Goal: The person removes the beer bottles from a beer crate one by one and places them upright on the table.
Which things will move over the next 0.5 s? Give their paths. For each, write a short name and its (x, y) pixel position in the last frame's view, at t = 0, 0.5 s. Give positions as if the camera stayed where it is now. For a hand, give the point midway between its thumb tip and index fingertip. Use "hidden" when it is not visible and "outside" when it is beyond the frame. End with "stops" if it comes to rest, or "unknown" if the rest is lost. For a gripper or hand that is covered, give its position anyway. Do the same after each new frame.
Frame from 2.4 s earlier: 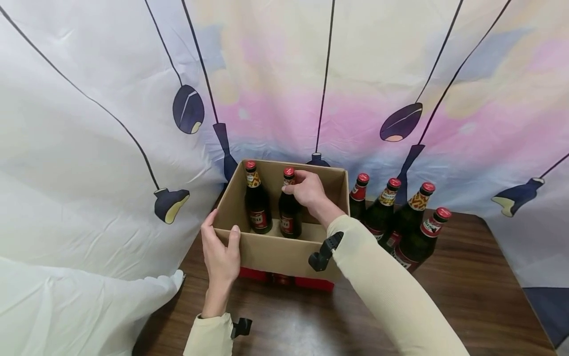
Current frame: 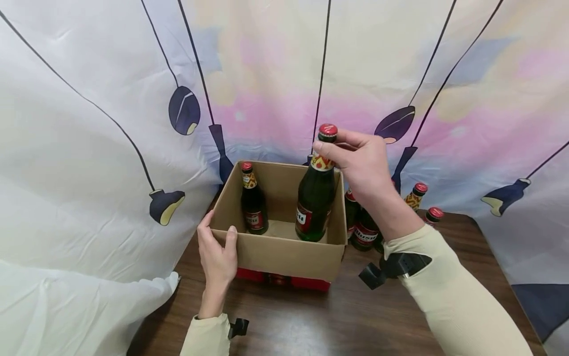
green beer bottle with yellow neck label: (317, 190) (359, 154)
right hand: (311, 136) (363, 90)

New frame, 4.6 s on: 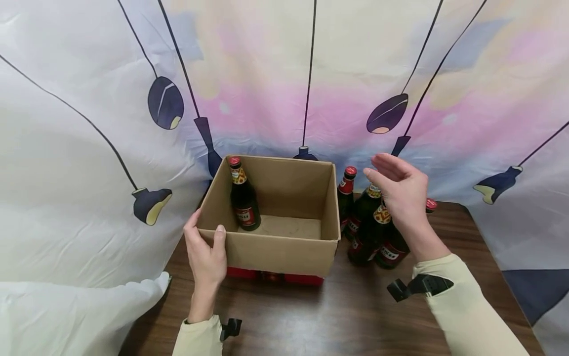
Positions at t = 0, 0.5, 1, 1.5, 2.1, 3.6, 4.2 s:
green beer bottle with yellow neck label: (244, 198) (244, 198) (244, 198) (244, 198) (242, 198) (259, 195) (301, 180)
right hand: (363, 161) (295, 152) (247, 155) (233, 163) (227, 172) (241, 153) (290, 122)

